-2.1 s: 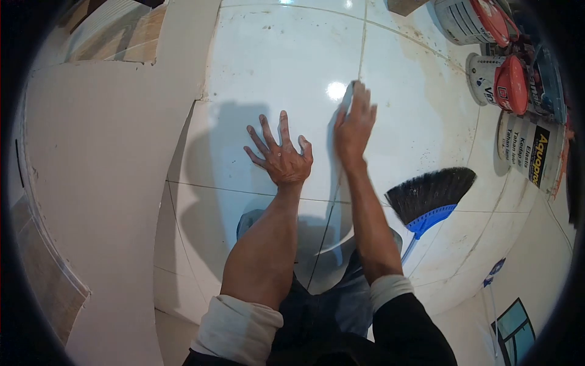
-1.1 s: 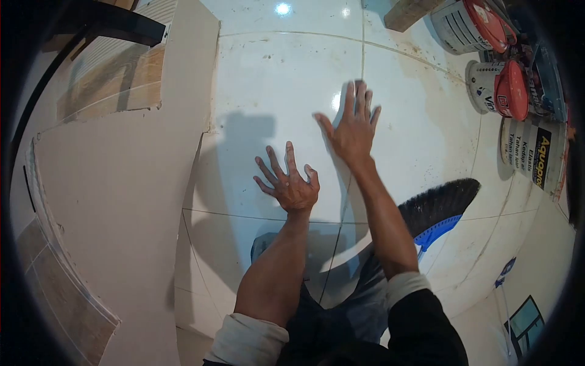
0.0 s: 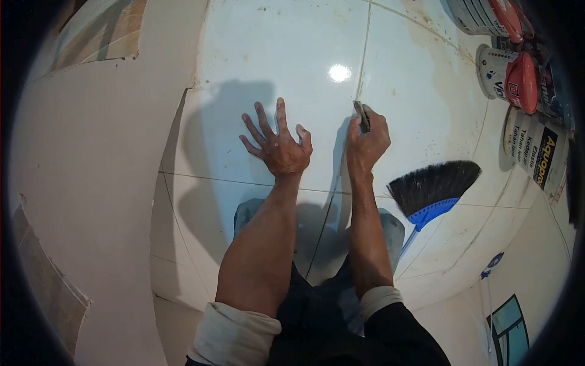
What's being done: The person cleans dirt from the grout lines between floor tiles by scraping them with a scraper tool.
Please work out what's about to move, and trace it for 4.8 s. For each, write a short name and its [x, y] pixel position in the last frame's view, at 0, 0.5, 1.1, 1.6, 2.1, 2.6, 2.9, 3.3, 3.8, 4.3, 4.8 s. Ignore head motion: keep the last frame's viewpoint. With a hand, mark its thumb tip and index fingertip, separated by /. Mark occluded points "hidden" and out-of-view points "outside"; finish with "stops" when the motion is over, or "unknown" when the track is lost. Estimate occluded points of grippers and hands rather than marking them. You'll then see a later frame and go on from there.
flat reddish-brown scraper blade: [362, 116] [371, 52] [360, 120] [359, 124] [364, 87] [363, 105] [360, 117] [351, 155] [358, 114] [348, 159] [341, 183]
right hand: [358, 115]/[370, 104] [369, 51]/[370, 58] [356, 108]/[358, 113] [356, 113]/[359, 118] [364, 81]/[366, 98] [362, 97]/[365, 114] [359, 110]/[362, 126] [348, 145]/[349, 153] [358, 112]/[359, 131] [346, 152]/[347, 165] [339, 178]/[342, 187]

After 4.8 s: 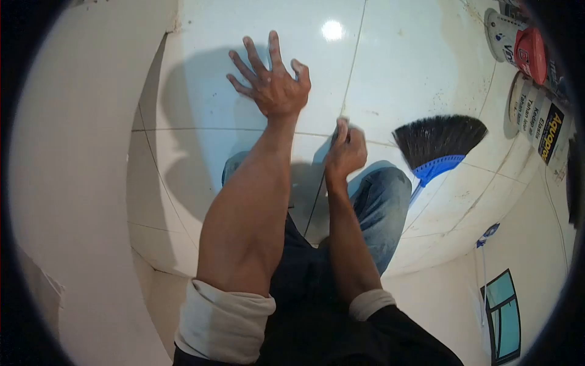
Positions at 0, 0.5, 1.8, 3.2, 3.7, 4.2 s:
flat reddish-brown scraper blade: [343, 127] [336, 142] [325, 186] [334, 156] [309, 217] [313, 208]
thin bent metal nail: hidden hidden [282, 204] [263, 195] [177, 181] [121, 123]
left hand: [294, 65]/[274, 34] [293, 65]/[268, 41] [282, 206]/[279, 206] [262, 196]/[258, 197] [178, 184]/[173, 180] [120, 129]/[118, 129]
right hand: [340, 121]/[343, 132] [336, 129]/[343, 135] [323, 185]/[326, 184] [331, 158]/[335, 155] [307, 217]/[313, 221] [311, 206]/[316, 213]

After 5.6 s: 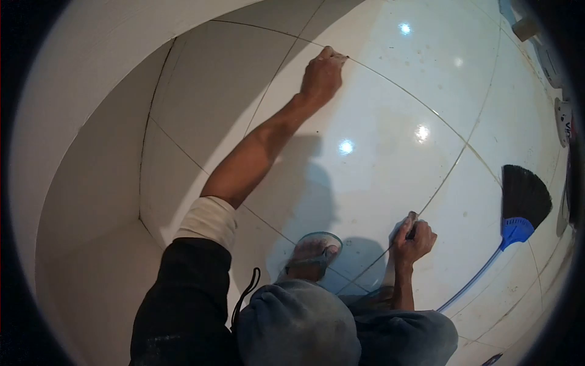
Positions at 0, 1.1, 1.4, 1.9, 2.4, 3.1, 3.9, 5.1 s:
flat reddish-brown scraper blade: [412, 222] [420, 208] [435, 130] [392, 73] [414, 42] [420, 14] outside outside
thin bent metal nail: [344, 58] [421, 123] [356, 56] stops
left hand: [337, 60]/[339, 58] [407, 126]/[415, 121] [353, 62]/[351, 57] stops
right hand: [411, 219]/[412, 230] [421, 208]/[424, 211] [439, 124]/[444, 129] [388, 71]/[406, 74] [412, 37]/[433, 33] [404, 23]/[419, 11] [373, 12]/outside outside

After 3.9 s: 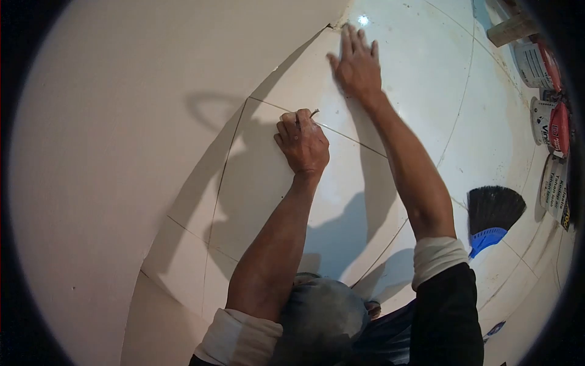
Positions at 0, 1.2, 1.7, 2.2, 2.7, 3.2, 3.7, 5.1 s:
flat reddish-brown scraper blade: [346, 28] [411, 1] [410, 6] outside outside [428, 8] [451, 55] [474, 45]
right hand: [330, 53]/[348, 27] [388, 14]/outside [391, 24]/[411, 5] outside [392, 2]/outside [414, 33]/[426, 11] [432, 82]/[454, 59] [453, 46]/[480, 46]

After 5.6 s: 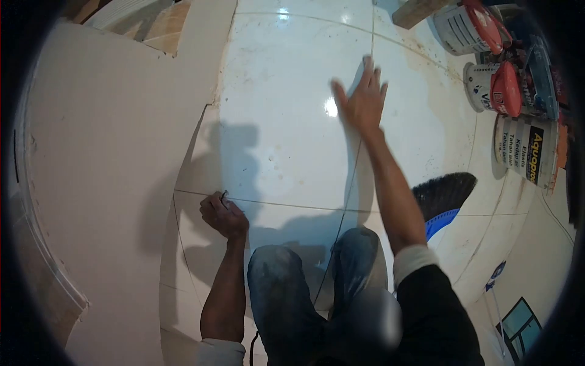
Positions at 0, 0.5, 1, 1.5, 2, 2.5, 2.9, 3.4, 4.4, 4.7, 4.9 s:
flat reddish-brown scraper blade: [367, 60] [373, 54] [411, 103] [396, 123] [416, 175] [385, 179] [424, 202] [456, 214] [453, 197] [447, 201] [458, 191]
thin bent metal nail: [224, 195] [224, 195] [223, 194] [224, 194] [224, 195] [296, 272] hidden hidden [323, 268] stops
blue broom with black bristles: [441, 210] [441, 210] [441, 210] [441, 210] [440, 213] [471, 237] stops
left hand: [228, 199]/[219, 191] [227, 200]/[220, 194] [228, 200]/[220, 193] [226, 201]/[219, 194] [222, 202]/[216, 196] [292, 278]/[292, 278] [295, 316]/[295, 314] [326, 323]/[330, 321] [319, 271]/[321, 267] stops
right hand: [333, 82]/[371, 60] [340, 75]/[375, 52] [367, 123]/[403, 100] [360, 145]/[398, 121] [385, 194]/[417, 177] [355, 208]/[388, 183] [395, 218]/[423, 207] [434, 220]/[457, 215] [428, 208]/[455, 200] [420, 217]/[447, 204] [434, 201]/[458, 192]

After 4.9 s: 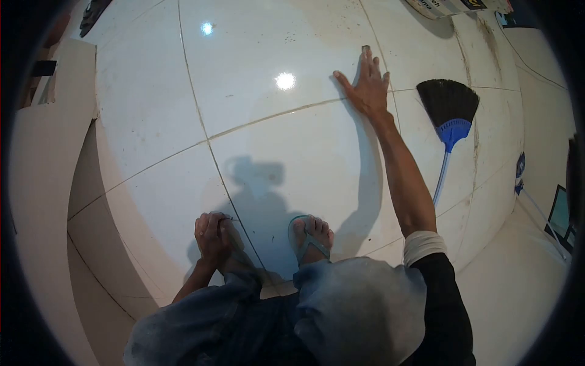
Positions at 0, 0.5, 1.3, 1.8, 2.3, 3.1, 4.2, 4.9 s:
flat reddish-brown scraper blade: [366, 51] [387, 83] [357, 155] stops
thin bent metal nail: [229, 219] [227, 218] [323, 79] [376, 19] outside [389, 65] [403, 95] [267, 123]
left hand: [224, 223]/[224, 220] [222, 223]/[221, 218] [250, 156]/[237, 158] [312, 38]/[297, 16] [300, 37]/[290, 13] [271, 59]/[270, 40] [236, 238]/[235, 235] [235, 237]/[235, 232]
right hand: [334, 76]/[367, 51] [362, 113]/[387, 84] [274, 178]/[271, 143] [377, 25]/[376, 25] outside [397, 76]/[397, 81] [403, 104]/[404, 106] [266, 143]/[266, 143]

